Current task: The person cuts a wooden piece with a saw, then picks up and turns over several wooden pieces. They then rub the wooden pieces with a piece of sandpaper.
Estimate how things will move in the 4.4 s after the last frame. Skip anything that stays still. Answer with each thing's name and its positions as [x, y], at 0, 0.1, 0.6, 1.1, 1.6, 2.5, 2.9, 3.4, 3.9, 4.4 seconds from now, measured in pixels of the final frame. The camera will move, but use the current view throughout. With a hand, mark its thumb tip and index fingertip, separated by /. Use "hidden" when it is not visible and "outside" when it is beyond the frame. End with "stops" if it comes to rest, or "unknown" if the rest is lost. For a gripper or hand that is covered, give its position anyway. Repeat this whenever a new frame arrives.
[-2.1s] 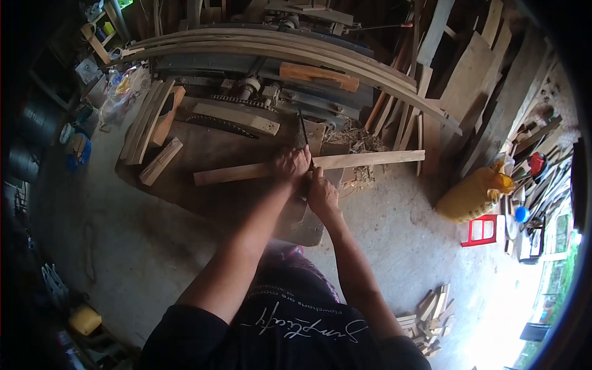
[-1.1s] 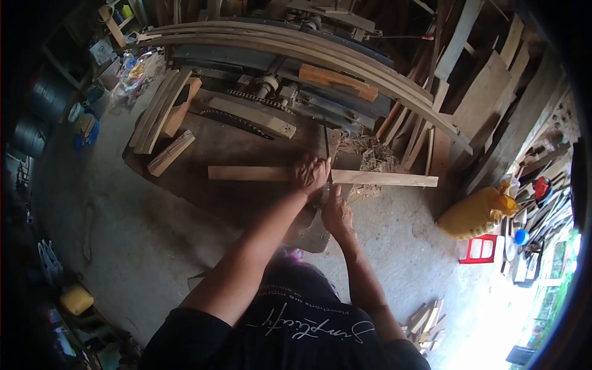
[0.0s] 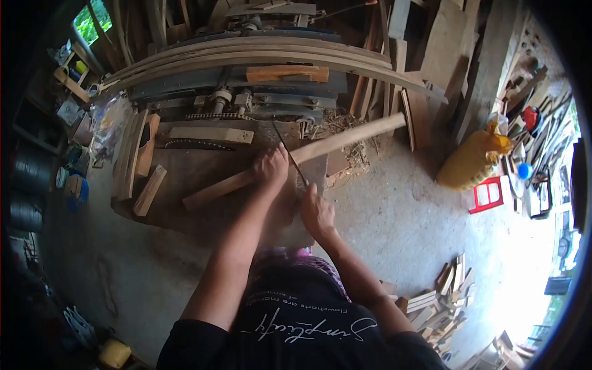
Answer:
narrow-bladed hand saw: [296, 166] [295, 165] [296, 167] [290, 154] [286, 151] [289, 152] [291, 155] [295, 164] [287, 145] [316, 207]
right hand: [310, 199]/[313, 197] [310, 196]/[312, 195] [309, 198]/[311, 195] [297, 175]/[300, 172] [292, 179]/[301, 177] [297, 177]/[302, 173] [299, 182]/[304, 179] [306, 194]/[310, 192] [296, 173]/[302, 171] [326, 239]/[334, 238]

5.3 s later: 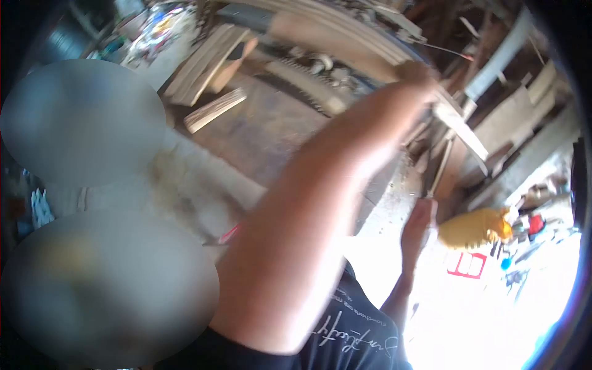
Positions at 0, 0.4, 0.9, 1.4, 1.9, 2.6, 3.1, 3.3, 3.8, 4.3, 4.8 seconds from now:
long light wooden slat: [407, 81] [367, 136] [366, 146] [364, 145] [371, 150] [375, 161] [369, 166] [373, 168] [374, 152] stops
narrow-bladed hand saw: [437, 178] [384, 189] [371, 195] [395, 189] [380, 196] [432, 170] [435, 166] [424, 176] [392, 167] [375, 163] [373, 158]
left hand: [422, 95]/[416, 89] [384, 123]/[370, 130] [375, 129]/[360, 138] [374, 130]/[360, 137] [374, 135]/[360, 142] [372, 159]/[367, 153] [364, 169]/[361, 166] [374, 165]/[366, 164] [372, 147]/[365, 146] stops
right hand: [420, 203]/[421, 203] [379, 221]/[383, 224] [366, 228]/[371, 229] [395, 217]/[402, 217] [373, 229]/[378, 230] [441, 181]/[447, 185] [438, 170]/[447, 171] [432, 183]/[440, 182] [385, 196]/[389, 199] [369, 192]/[373, 194] [367, 187]/[371, 188]

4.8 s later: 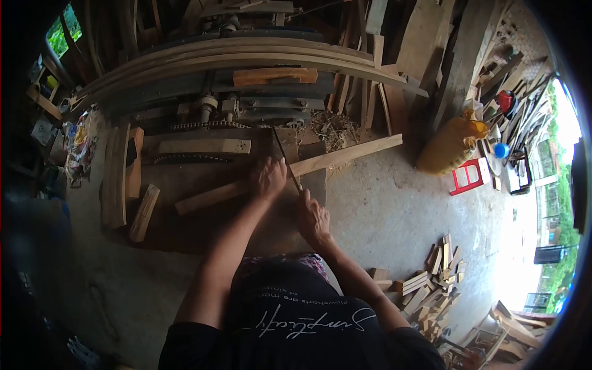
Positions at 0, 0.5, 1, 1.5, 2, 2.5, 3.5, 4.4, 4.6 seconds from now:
long light wooden slat: [290, 170] [287, 166] [289, 141] [288, 133] [287, 132] [282, 128] stops
narrow-bladed hand saw: [291, 172] [289, 165] [290, 141] [291, 135] [282, 129] [298, 137] [284, 128] [278, 124] [291, 133]
left hand: [283, 160]/[276, 169] [280, 153]/[274, 162] [277, 129]/[271, 130] [273, 124]/[266, 124] [272, 128]/[264, 122] [270, 124]/[263, 122] stops
right hand: [301, 203]/[306, 200] [300, 189]/[306, 190] [300, 163]/[307, 163] [307, 157]/[311, 155] [297, 149]/[299, 145] [312, 153]/[316, 151] [303, 146]/[303, 138] [296, 143]/[296, 136] [305, 147]/[306, 143]

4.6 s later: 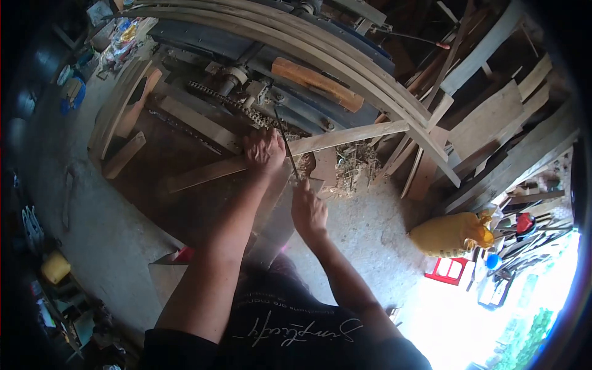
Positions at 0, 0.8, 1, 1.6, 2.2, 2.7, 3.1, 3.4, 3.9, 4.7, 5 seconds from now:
narrow-bladed hand saw: [291, 159] [285, 141] [291, 157] [286, 139] [286, 140] [293, 163] [290, 154] [294, 165] [287, 141] [293, 159] [290, 148]
right hand: [296, 181]/[302, 177] [295, 177]/[299, 169] [298, 185]/[301, 181] [294, 170]/[297, 166] [295, 174]/[299, 172] [296, 187]/[301, 176] [295, 186]/[301, 182] [298, 197]/[304, 186] [294, 173]/[298, 170] [297, 185]/[302, 184] [292, 172]/[299, 168]

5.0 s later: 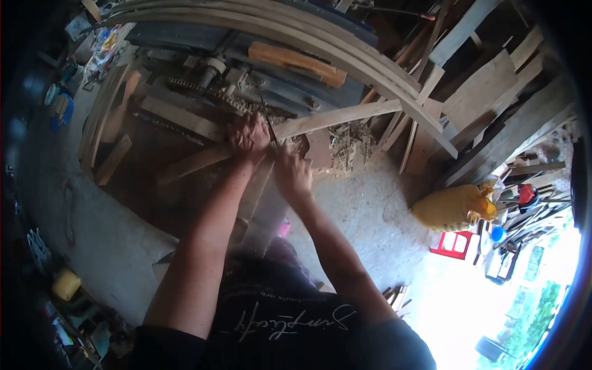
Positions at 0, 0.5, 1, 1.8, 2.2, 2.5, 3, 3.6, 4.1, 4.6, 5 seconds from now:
narrow-bladed hand saw: [272, 130] [275, 138] [270, 125] [280, 147] [277, 142] [278, 146] [273, 129] [270, 126] [280, 146] [274, 132] [306, 142]
right hand: [276, 155]/[283, 149] [279, 168]/[285, 163] [280, 155]/[284, 149] [287, 178]/[293, 170] [284, 166]/[287, 163] [284, 173]/[289, 168] [279, 160]/[284, 155] [278, 153]/[282, 148] [288, 174]/[291, 170] [283, 163]/[287, 159] [309, 183]/[315, 181]

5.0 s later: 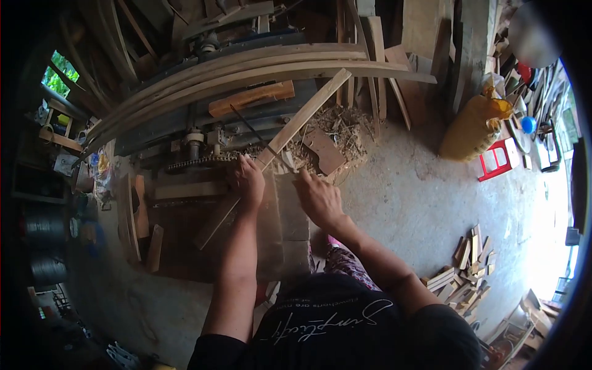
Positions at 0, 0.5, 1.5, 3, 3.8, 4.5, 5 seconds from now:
long light wooden slat: [264, 159] [262, 173] [265, 176] [270, 171] [269, 172] [269, 172] [264, 166]
narrow-bladed hand saw: [278, 155] [324, 177] [274, 185] [273, 186] [261, 179] [259, 175] [256, 168]
left hand: [250, 158]/[246, 162] [259, 178]/[253, 177] [255, 179]/[252, 179] [256, 178]/[252, 176] [254, 178]/[249, 180] [253, 178]/[250, 179] [246, 170]/[242, 173]
right hand: [299, 184]/[304, 181] [346, 210]/[351, 208] [293, 208]/[294, 200] [294, 210]/[293, 200] [281, 197]/[280, 190] [280, 192]/[278, 185] [274, 186]/[276, 180]

